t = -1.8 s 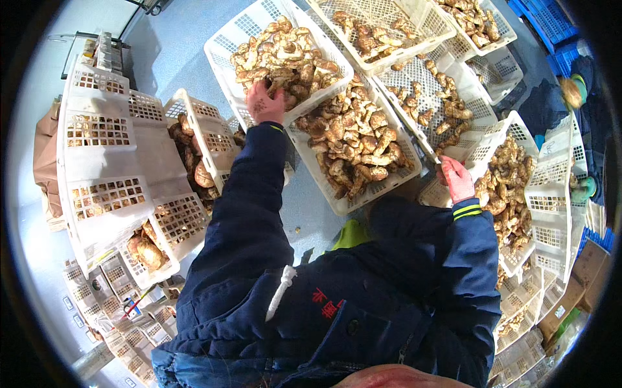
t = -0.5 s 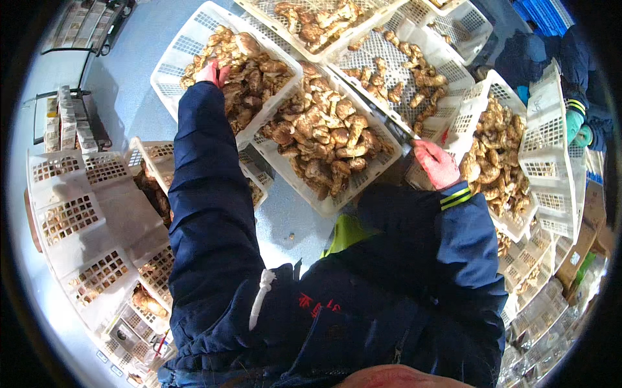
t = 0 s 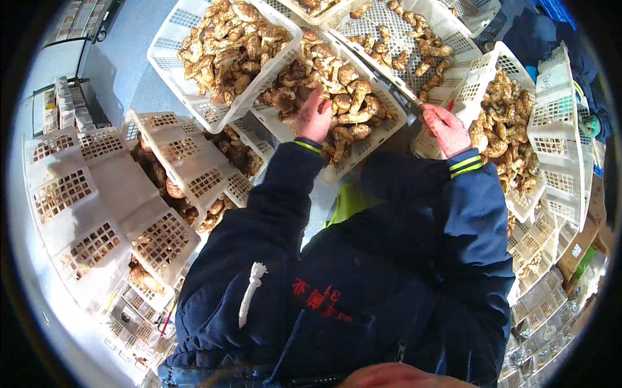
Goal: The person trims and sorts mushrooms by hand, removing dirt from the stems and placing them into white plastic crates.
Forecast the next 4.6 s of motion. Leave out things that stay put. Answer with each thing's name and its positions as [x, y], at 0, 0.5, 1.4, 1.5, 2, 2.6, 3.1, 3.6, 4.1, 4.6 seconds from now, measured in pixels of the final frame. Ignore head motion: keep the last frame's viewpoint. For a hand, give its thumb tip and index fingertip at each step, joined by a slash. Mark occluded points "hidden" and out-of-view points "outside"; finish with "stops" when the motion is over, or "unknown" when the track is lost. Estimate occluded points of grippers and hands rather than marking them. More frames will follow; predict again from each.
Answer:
long-bladed knife: [409, 98] [417, 104] [419, 105] [416, 105] [421, 106] [416, 105] [415, 104] [414, 103] stops
left hand: [329, 104]/[322, 90] [353, 127]/[341, 114] [348, 132]/[343, 125] [346, 135]/[342, 127] [347, 135]/[345, 133] [345, 138]/[342, 139] [345, 137]/[341, 138] [347, 142]/[343, 142] [355, 113]/[345, 104] [354, 98]/[344, 96]
right hand: [427, 116]/[422, 109] [434, 112]/[430, 108] [436, 110]/[431, 107] [435, 109]/[430, 106] [440, 111]/[434, 108] [434, 108]/[430, 105] [433, 109]/[429, 106] [433, 109]/[429, 106] [432, 113]/[427, 110] [428, 117]/[420, 110]

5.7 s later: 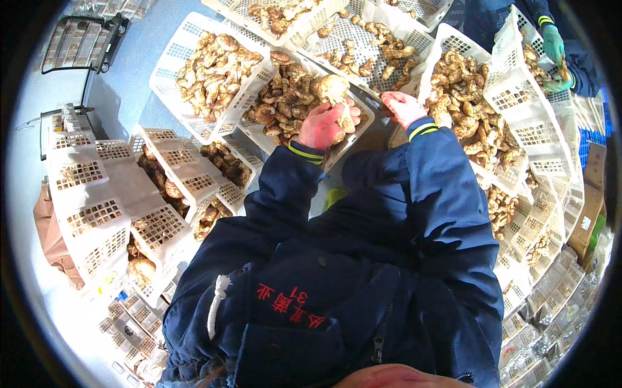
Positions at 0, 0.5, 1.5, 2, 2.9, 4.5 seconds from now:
long-bladed knife: [367, 91] [345, 74] [347, 76] [349, 77] [358, 78] [362, 89]
pale-capped mushroom: [335, 97] [395, 100] [412, 116] [410, 118] [421, 103] [330, 87]
left hand: [339, 108]/[350, 103] [358, 111]/[373, 115] [364, 113]/[375, 111] [375, 118]/[382, 117] [367, 112]/[365, 96] [329, 92]/[345, 91]
right hand: [383, 98]/[380, 97] [383, 80]/[361, 83] [381, 83]/[363, 86] [375, 93]/[372, 85] [389, 87]/[383, 82] [383, 91]/[379, 88]

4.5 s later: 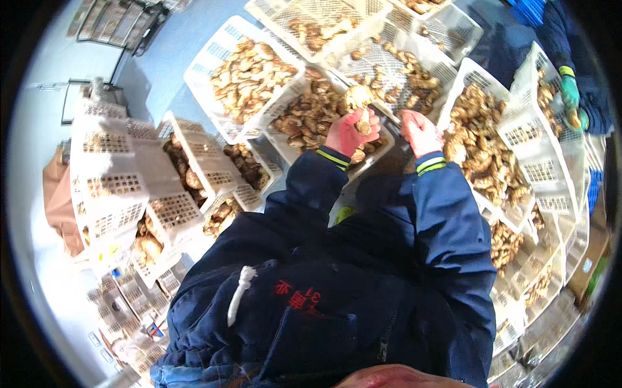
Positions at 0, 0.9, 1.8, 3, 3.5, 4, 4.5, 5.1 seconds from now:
long-bladed knife: [387, 113] [386, 109] [382, 106] [376, 106] stops
pale-capped mushroom: [360, 105] [347, 111] [342, 109] stops
brown-capped mushroom with long curved stem: hidden hidden [323, 160] [389, 140] [387, 145] [397, 136] [400, 132] [399, 128]
left hand: [356, 112]/[371, 113] [349, 132]/[346, 126] [320, 163]/[314, 157] [389, 156]/[396, 150] [378, 153]/[387, 148] [393, 148]/[399, 146] [388, 144]/[404, 152] [395, 158]/[388, 151]
right hand: [405, 118]/[402, 115] [401, 123]/[399, 122] [400, 125]/[397, 124] [417, 112]/[389, 112] [409, 122]/[400, 110] [415, 124]/[404, 103] [425, 118]/[411, 101] [425, 114]/[406, 100]

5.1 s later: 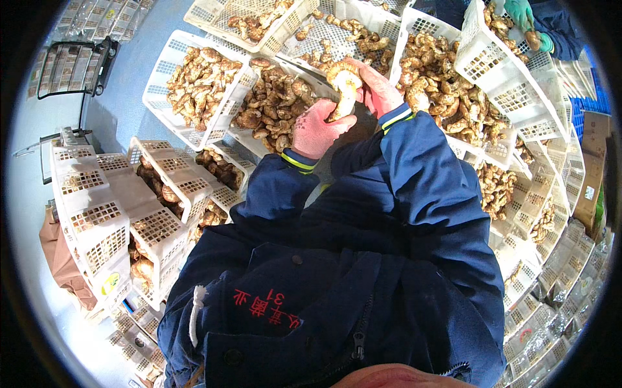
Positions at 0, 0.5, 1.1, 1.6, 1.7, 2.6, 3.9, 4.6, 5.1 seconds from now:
long-bladed knife: [315, 70] [315, 71] [313, 69] [313, 73] [312, 74] [315, 79] [339, 91] [334, 89] [340, 90]
brown-capped mushroom with long curved stem: [345, 89] [349, 93] [333, 90] [333, 90] [335, 91] [325, 108] hidden hidden hidden
left hand: [349, 120]/[341, 116] [344, 115]/[357, 120] [318, 107]/[306, 96] [317, 108]/[305, 94] [317, 109]/[305, 94] [310, 128]/[299, 118] [295, 151]/[292, 151] stops
right hand: [367, 68]/[346, 61] [365, 70]/[348, 64] [362, 70]/[343, 66] [361, 75]/[344, 66] [360, 76]/[344, 67] [356, 81]/[344, 77] [360, 95]/[356, 91] [354, 100]/[350, 96] [357, 103]/[352, 100]

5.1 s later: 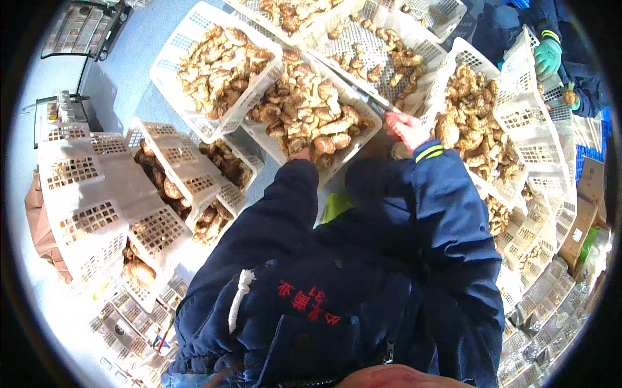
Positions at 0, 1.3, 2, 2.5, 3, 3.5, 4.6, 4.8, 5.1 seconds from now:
long-bladed knife: [374, 105] [349, 100] [363, 88] [361, 89] [358, 87] [355, 92] [382, 94] [395, 103] [413, 116]
tan-capped mushroom with white stem: [303, 147] [334, 103] [375, 137] [367, 134] [381, 136] [365, 138] hidden hidden hidden
left hand: [311, 154]/[301, 158] [342, 112]/[351, 107] [374, 146]/[383, 153] [364, 145]/[375, 153] [384, 166]/[392, 152] [364, 164]/[372, 152] [321, 157]/[318, 150] [325, 148]/[325, 144] [371, 159]/[373, 153]
right hand: [390, 122]/[384, 117] [382, 117]/[371, 115] [389, 111]/[380, 106] [393, 106]/[381, 104] [405, 107]/[379, 106] [394, 109]/[377, 108] [418, 109]/[411, 100] [455, 114]/[463, 103] [437, 129]/[452, 114]

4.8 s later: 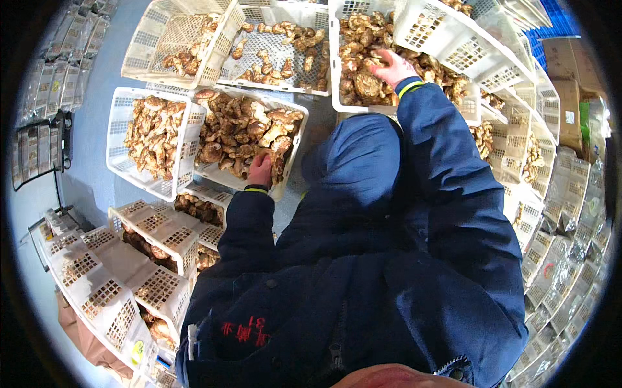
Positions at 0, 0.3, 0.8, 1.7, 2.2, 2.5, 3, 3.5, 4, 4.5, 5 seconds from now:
long-bladed knife: [292, 90] [315, 92] [353, 99] [265, 95] [269, 100] [263, 94] [246, 99] [238, 98] [243, 101] [255, 100] [243, 98]
large thick-stemmed mushroom: [367, 85] [365, 82] [390, 80] [311, 101] [325, 108] [310, 120] [281, 130] [274, 115] [286, 104] [305, 102] [279, 104]
left hand: [271, 156]/[271, 152] [309, 148]/[310, 141] [327, 115]/[315, 82] [305, 116]/[325, 119] [308, 121]/[341, 125] [323, 134]/[328, 126] [288, 135]/[300, 133] [294, 135]/[290, 124] [302, 130]/[281, 120] [298, 126]/[325, 127] [278, 128]/[294, 119]
right hand: [366, 67]/[374, 52] [364, 89]/[374, 68] [411, 66]/[394, 59] [355, 54]/[328, 55] [341, 61]/[320, 64] [307, 79]/[308, 76] [315, 84]/[308, 84] [310, 103]/[308, 101] [297, 71]/[287, 60] [340, 61]/[304, 60] [330, 71]/[310, 79]

